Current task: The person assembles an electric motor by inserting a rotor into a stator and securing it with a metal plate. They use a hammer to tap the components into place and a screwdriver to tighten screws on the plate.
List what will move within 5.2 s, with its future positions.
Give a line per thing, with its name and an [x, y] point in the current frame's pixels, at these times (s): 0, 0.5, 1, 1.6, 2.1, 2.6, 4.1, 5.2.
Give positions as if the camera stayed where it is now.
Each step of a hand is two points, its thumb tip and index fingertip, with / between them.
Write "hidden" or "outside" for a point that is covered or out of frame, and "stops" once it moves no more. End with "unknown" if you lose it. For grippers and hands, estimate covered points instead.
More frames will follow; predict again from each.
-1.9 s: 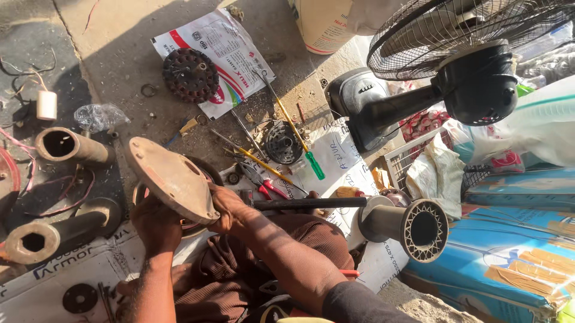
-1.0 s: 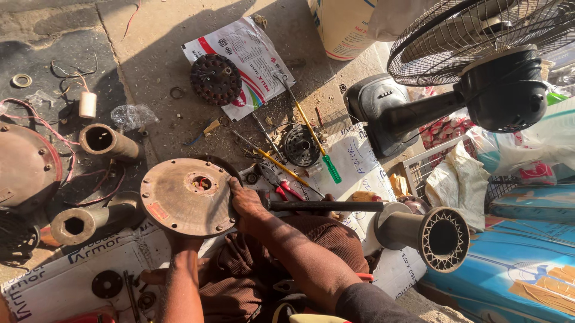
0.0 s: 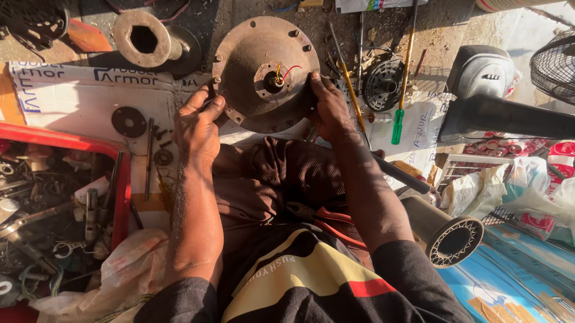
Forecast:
left hand: [220, 96]/[214, 81] [228, 100]/[227, 90] [239, 108]/[236, 101] [256, 120]/[256, 123] [257, 121]/[256, 124] [247, 108]/[233, 102] [237, 96]/[230, 87] [237, 89]/[233, 89]
right hand: [317, 75]/[307, 75] [315, 73]/[309, 69] [317, 55]/[317, 45] [303, 40]/[308, 47] [302, 40]/[304, 42] [322, 50]/[324, 44] [315, 69]/[319, 55] [315, 65]/[317, 51]

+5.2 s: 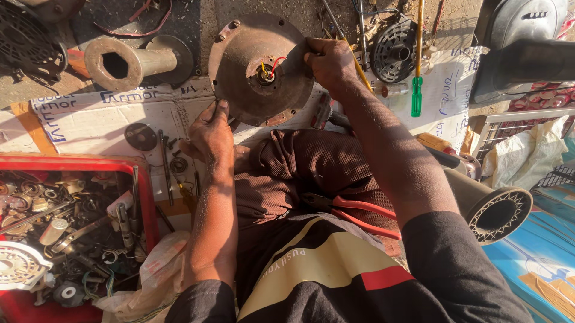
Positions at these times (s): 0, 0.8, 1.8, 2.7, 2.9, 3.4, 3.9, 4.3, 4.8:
round metal fan motor housing with cover plate: [261, 70] [259, 69] [260, 73] [255, 76] [251, 81] [250, 80] stops
hammer with black handle: [338, 119] [338, 119] [369, 132] [315, 100] [306, 93] [321, 85] [295, 80] [322, 82] [322, 77]
left hand: [223, 99]/[221, 97] [219, 99]/[217, 96] [287, 98]/[246, 47] [284, 110]/[243, 61] [278, 110]/[238, 63] [276, 102]/[234, 56] [275, 100]/[222, 55] [276, 102]/[221, 57] [273, 101]/[218, 57]
right hand: [306, 55]/[306, 37] [306, 63]/[308, 47] [348, 137]/[348, 116] [307, 104]/[302, 72] [307, 103]/[300, 75] [328, 86]/[327, 54] [297, 97]/[296, 81] [312, 96]/[297, 78] [313, 95]/[315, 82]

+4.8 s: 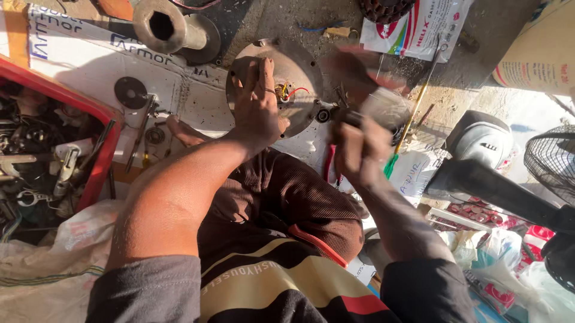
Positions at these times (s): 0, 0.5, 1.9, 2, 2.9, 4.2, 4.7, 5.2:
round metal fan motor housing with cover plate: [277, 88] [277, 94] [285, 94] [284, 92] [288, 97] [277, 107] [293, 104] [292, 94]
hammer with black handle: [359, 108] [335, 115] [421, 107] [460, 136] [368, 161] [343, 149] [367, 195] [372, 188]
left hand: [287, 117]/[264, 59] [291, 125]/[266, 65] [292, 132]/[281, 69] [291, 131]/[279, 68] [295, 133]/[288, 69] [294, 124]/[283, 64] [297, 137]/[288, 69] [277, 105]/[254, 87]
right hand: [339, 120]/[342, 113] [321, 118]/[322, 115] [412, 146]/[391, 130] [423, 156]/[400, 140] [359, 147]/[361, 128] [330, 143]/[332, 120] [345, 189]/[351, 169] [331, 160]/[331, 160]

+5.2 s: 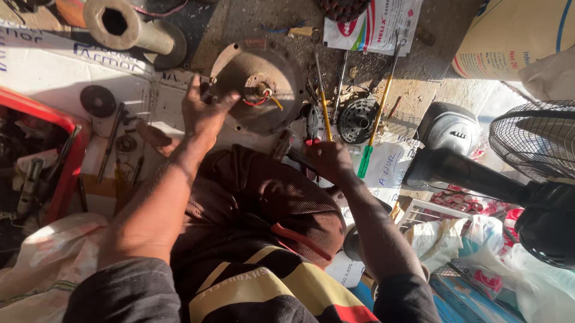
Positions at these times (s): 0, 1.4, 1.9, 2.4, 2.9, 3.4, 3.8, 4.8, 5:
round metal fan motor housing with cover plate: [257, 87] [266, 87] [278, 93] [270, 98] stops
left hand: [242, 97]/[218, 81] [260, 101]/[249, 87] [267, 107]/[252, 83] [259, 117]/[249, 96] [264, 115]/[249, 98] [262, 116]/[247, 93] stops
right hand: [302, 153]/[303, 153] [298, 108]/[306, 115] [292, 143]/[316, 129] [303, 131]/[286, 139] [293, 137]/[296, 136] [291, 140]/[306, 122] [299, 134]/[300, 142] [293, 136]/[299, 132] [296, 134]/[297, 134]

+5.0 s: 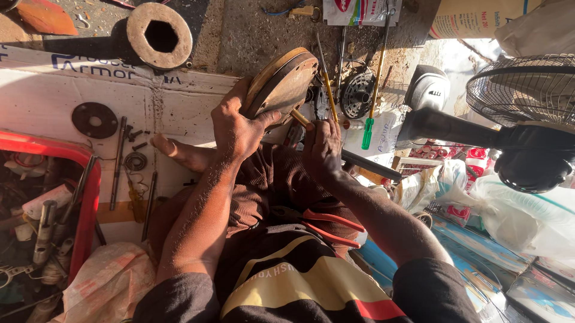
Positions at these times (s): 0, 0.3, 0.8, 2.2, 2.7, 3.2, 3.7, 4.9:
round metal fan motor housing with cover plate: [281, 89] [282, 88] [284, 88] [285, 91] [287, 93] [285, 92] [303, 104] [253, 82]
left hand: [278, 113]/[259, 87] [278, 113]/[257, 82] [280, 116]/[258, 86] [280, 117]/[258, 81] [281, 118]/[261, 82] [281, 118]/[263, 85] [303, 134]/[283, 93] [228, 92]/[214, 73]
right hand: [311, 127]/[311, 126] [314, 123]/[310, 133] [340, 114]/[341, 107] [301, 131]/[306, 128] [311, 136]/[310, 134] [310, 136]/[301, 142] [317, 145]/[313, 136] [348, 141]/[349, 138]

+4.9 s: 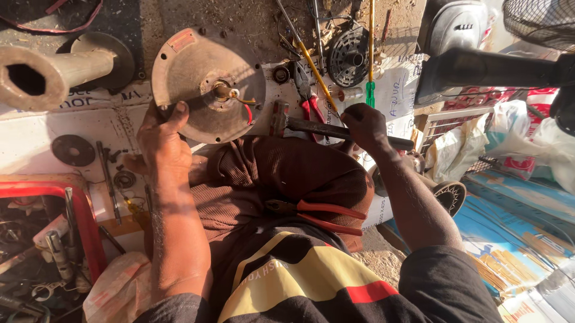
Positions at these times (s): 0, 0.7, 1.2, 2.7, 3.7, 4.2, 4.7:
round metal fan motor housing with cover plate: [208, 86] [200, 90] [182, 93] [190, 100] [182, 100] [186, 116] [214, 90]
hammer with black handle: [340, 132] [342, 128] [290, 143] [315, 153] [273, 155] [252, 156] [252, 156]
left hand: [182, 105]/[167, 88] [177, 110]/[159, 96] [212, 120]/[155, 78] [220, 120]/[167, 73] [162, 95]/[157, 94] [181, 119]/[172, 112] [230, 104]/[194, 84]
right hand: [344, 117]/[347, 113] [308, 127]/[315, 122] [297, 123]/[293, 103] [301, 148]/[302, 126] [215, 112]/[221, 106] [237, 136]/[243, 142] [253, 134]/[255, 131]

